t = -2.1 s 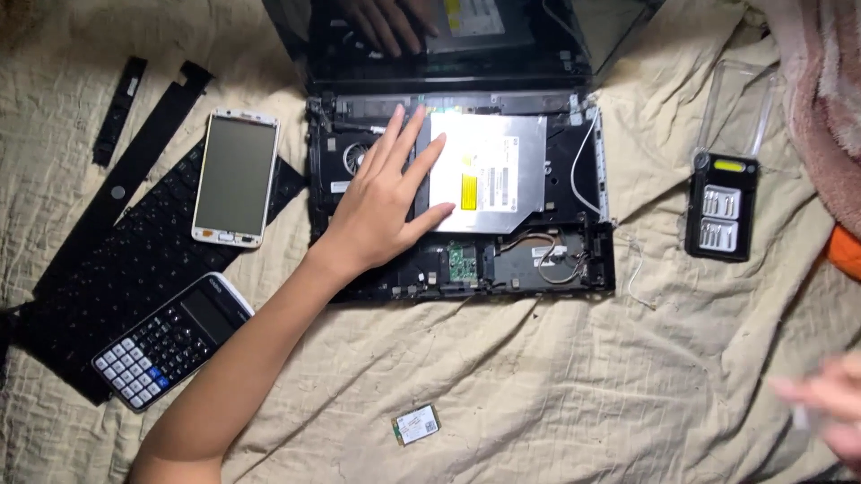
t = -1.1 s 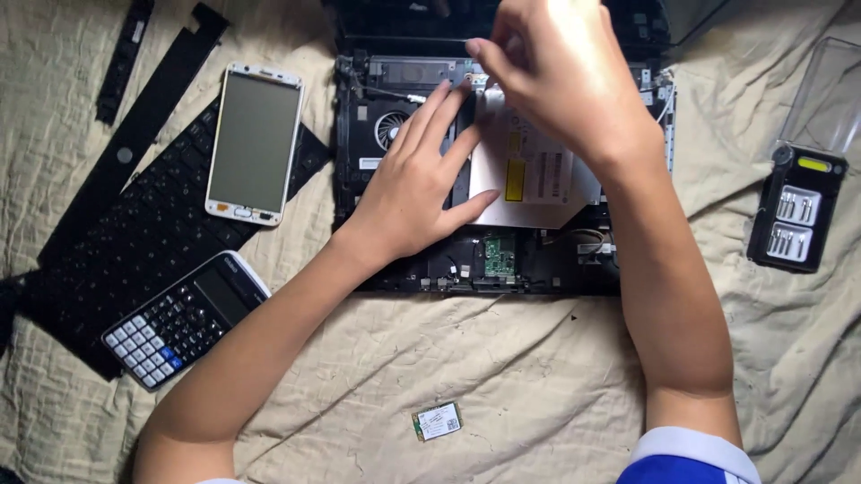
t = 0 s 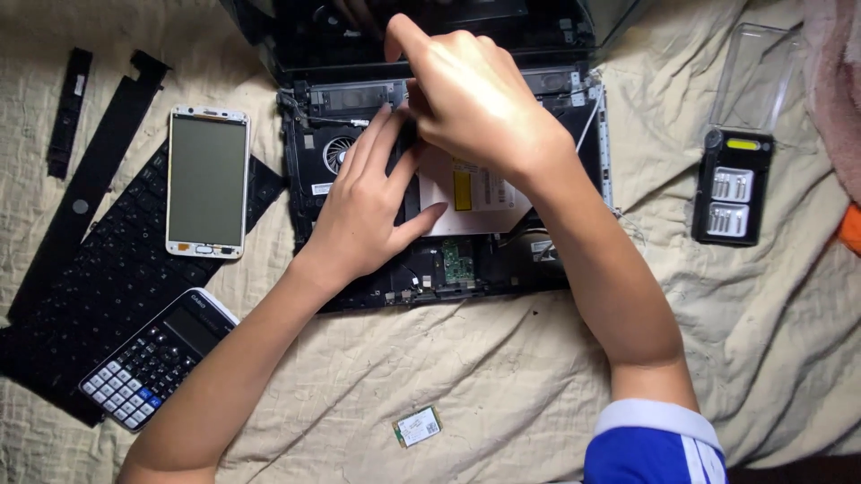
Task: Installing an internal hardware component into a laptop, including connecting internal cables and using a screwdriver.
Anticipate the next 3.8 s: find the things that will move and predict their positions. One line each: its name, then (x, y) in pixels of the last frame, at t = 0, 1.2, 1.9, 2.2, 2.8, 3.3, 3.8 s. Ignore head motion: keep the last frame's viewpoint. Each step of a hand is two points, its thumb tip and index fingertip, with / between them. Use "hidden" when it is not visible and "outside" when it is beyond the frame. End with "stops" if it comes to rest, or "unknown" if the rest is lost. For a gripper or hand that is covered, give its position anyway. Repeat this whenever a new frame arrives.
right hand: (425, 94)/(404, 55) (430, 112)/(404, 79) (413, 86)/(405, 58) (419, 92)/(421, 72) (403, 77)/(429, 70) (431, 94)/(405, 62) (427, 89)/(432, 73)

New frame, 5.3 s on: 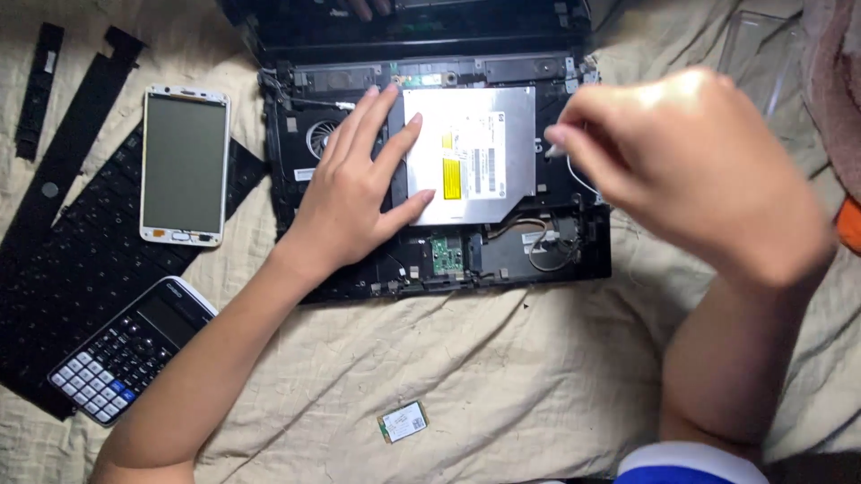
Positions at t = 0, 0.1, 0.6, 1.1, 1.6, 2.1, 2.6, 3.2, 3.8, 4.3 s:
small white screwdriver: (554, 149) (554, 184) (536, 193) (535, 195) hidden hidden hidden hidden (550, 193) hidden
left hand: (431, 192)/(418, 123) (431, 191)/(417, 121) (440, 212)/(418, 124) (446, 231)/(423, 126) stops
right hand: (558, 141)/(574, 146) (556, 173)/(577, 177) (538, 183)/(559, 187) (537, 180)/(564, 190) (535, 172)/(566, 201) (528, 183)/(512, 143) (530, 188)/(501, 145) (544, 204)/(496, 165) (537, 202)/(525, 168) (527, 189)/(536, 182)

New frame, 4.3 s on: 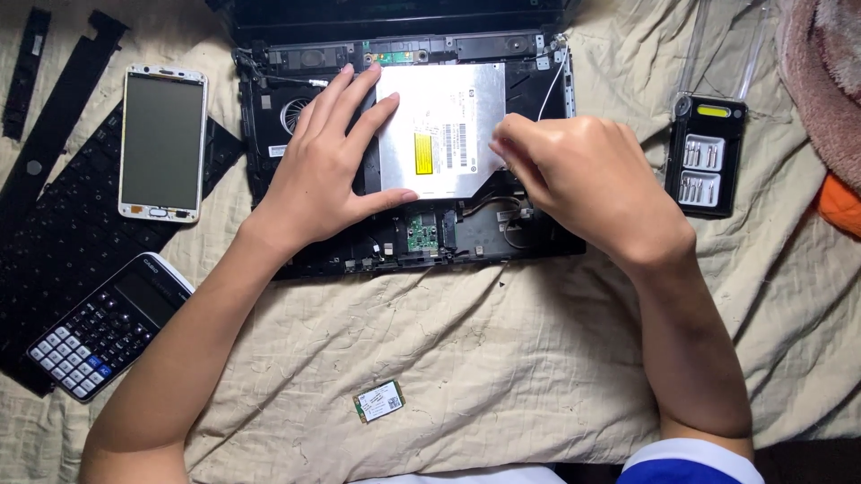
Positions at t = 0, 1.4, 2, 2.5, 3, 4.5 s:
small white screwdriver: hidden hidden (511, 162) (517, 159) (542, 79) (578, 44)
right hand: (493, 152)/(504, 147) (500, 159)/(510, 135) (512, 168)/(497, 139) (514, 167)/(502, 136) (540, 95)/(528, 66) (582, 39)/(577, 18)

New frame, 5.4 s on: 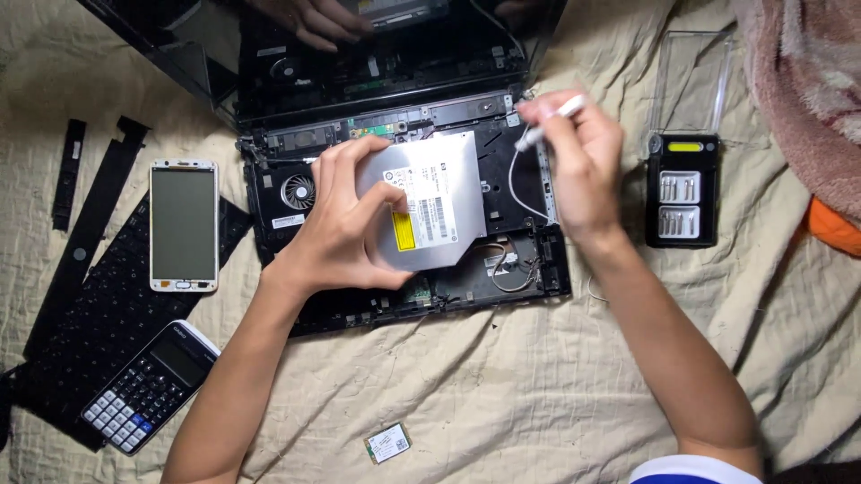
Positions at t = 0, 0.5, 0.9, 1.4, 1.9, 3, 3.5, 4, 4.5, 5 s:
small white screwdriver: (552, 121) (511, 178) (483, 218) hidden hidden hidden hidden hidden hidden (512, 186)
silver metal drive cover: (424, 202) (390, 195) (386, 206) (393, 208) (396, 198) (298, 164) (304, 145) (255, 119) (206, 106) (248, 111)
laptop optical drive: (421, 203) (389, 198) (385, 209) (393, 210) (395, 200) (410, 191) (410, 193) (400, 195) (394, 194) (414, 197)
left hand: (418, 266)/(398, 202) (391, 272)/(362, 192) (382, 286)/(369, 198) (381, 276)/(376, 207) (385, 269)/(378, 197) (263, 236)/(268, 153) (257, 193)/(268, 134) (61, 181)/(204, 77) (33, 177)/(144, 67) (115, 162)/(200, 79)
right hand: (554, 104)/(540, 112) (458, 169)/(435, 179) (453, 187)/(434, 188) (453, 184)/(442, 200) (460, 178)/(451, 196) (468, 177)/(451, 181) (469, 174)/(450, 178) (462, 170)/(452, 184) (463, 172)/(452, 188) (480, 183)/(477, 190)

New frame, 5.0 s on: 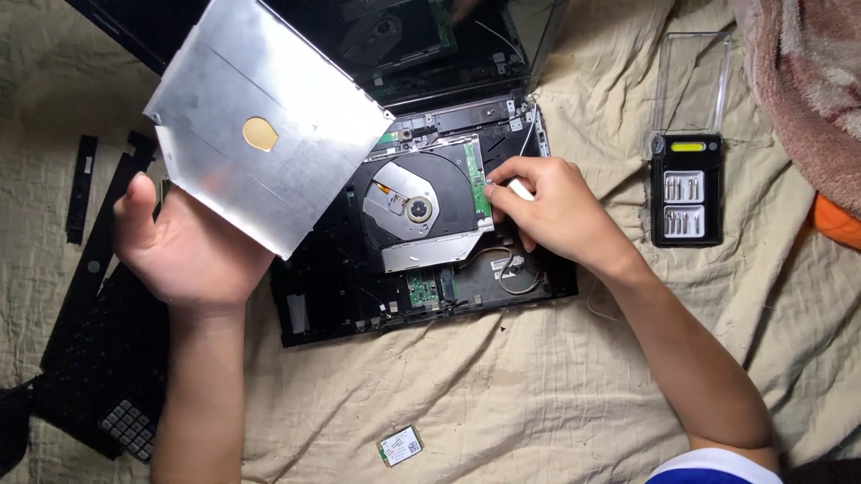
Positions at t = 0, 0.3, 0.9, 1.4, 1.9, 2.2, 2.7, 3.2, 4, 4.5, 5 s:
silver metal drive cover: (262, 124) (291, 129) (395, 210) (373, 291) (392, 238) (405, 243) (429, 254) (409, 246) (407, 284) (424, 224) (421, 225)
laptop optical drive: (425, 204) (458, 172) stops
left hand: (139, 177)/(215, 93) (207, 185)/(243, 101) (276, 255)/(349, 188) (239, 213)/(318, 163) (288, 207)/(332, 177) (291, 210)/(334, 182) (301, 217)/(344, 191) (310, 222)/(352, 201) (320, 211)/(387, 194) (341, 217)/(410, 210) (436, 247)/(424, 245)
right hand: (488, 187)/(485, 194) (494, 192)/(489, 185) (492, 245)/(534, 267) (464, 262)/(486, 291) (484, 212)/(492, 247) (490, 202)/(498, 235) (495, 196)/(503, 234) (493, 190)/(503, 230) (479, 214)/(490, 251) (498, 179)/(500, 218) (486, 185)/(491, 218)

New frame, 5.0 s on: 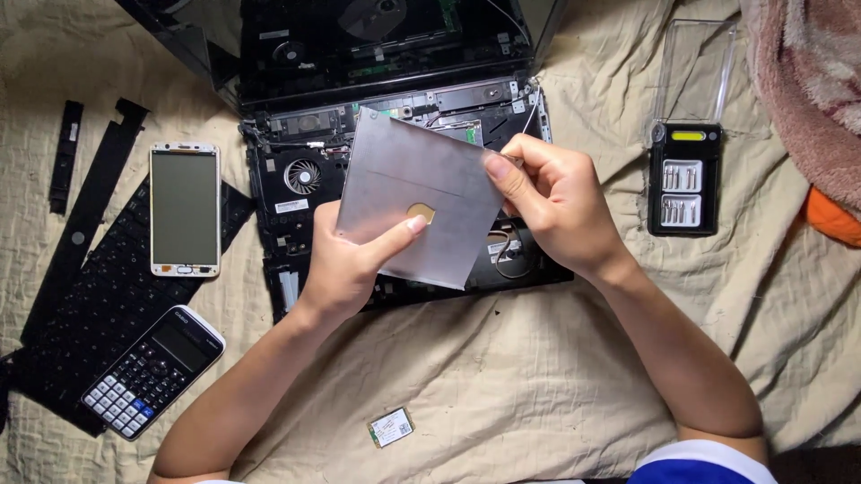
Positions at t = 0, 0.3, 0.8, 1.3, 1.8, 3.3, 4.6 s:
small white screwdriver: hidden hidden (531, 183) (577, 162) (506, 201) (510, 165) (518, 159)
silver metal drive cover: (418, 202) (418, 202) (324, 162) (174, 178) (204, 195) stops
laptop optical drive: (451, 137) (451, 137) (451, 137) (451, 137) (451, 137) (402, 202) (405, 211)
left hand: (434, 223)/(422, 220) (420, 213)/(409, 210) (345, 197)/(324, 178) (183, 169)/(135, 117) (171, 138)/(130, 120) (381, 271)/(378, 150) (370, 270)/(370, 158)
right hand: (487, 161)/(491, 195) (486, 164)/(490, 201) (493, 183)/(486, 165) (554, 163)/(571, 162) (517, 196)/(507, 196) (482, 176)/(504, 178) (504, 174)/(516, 179)

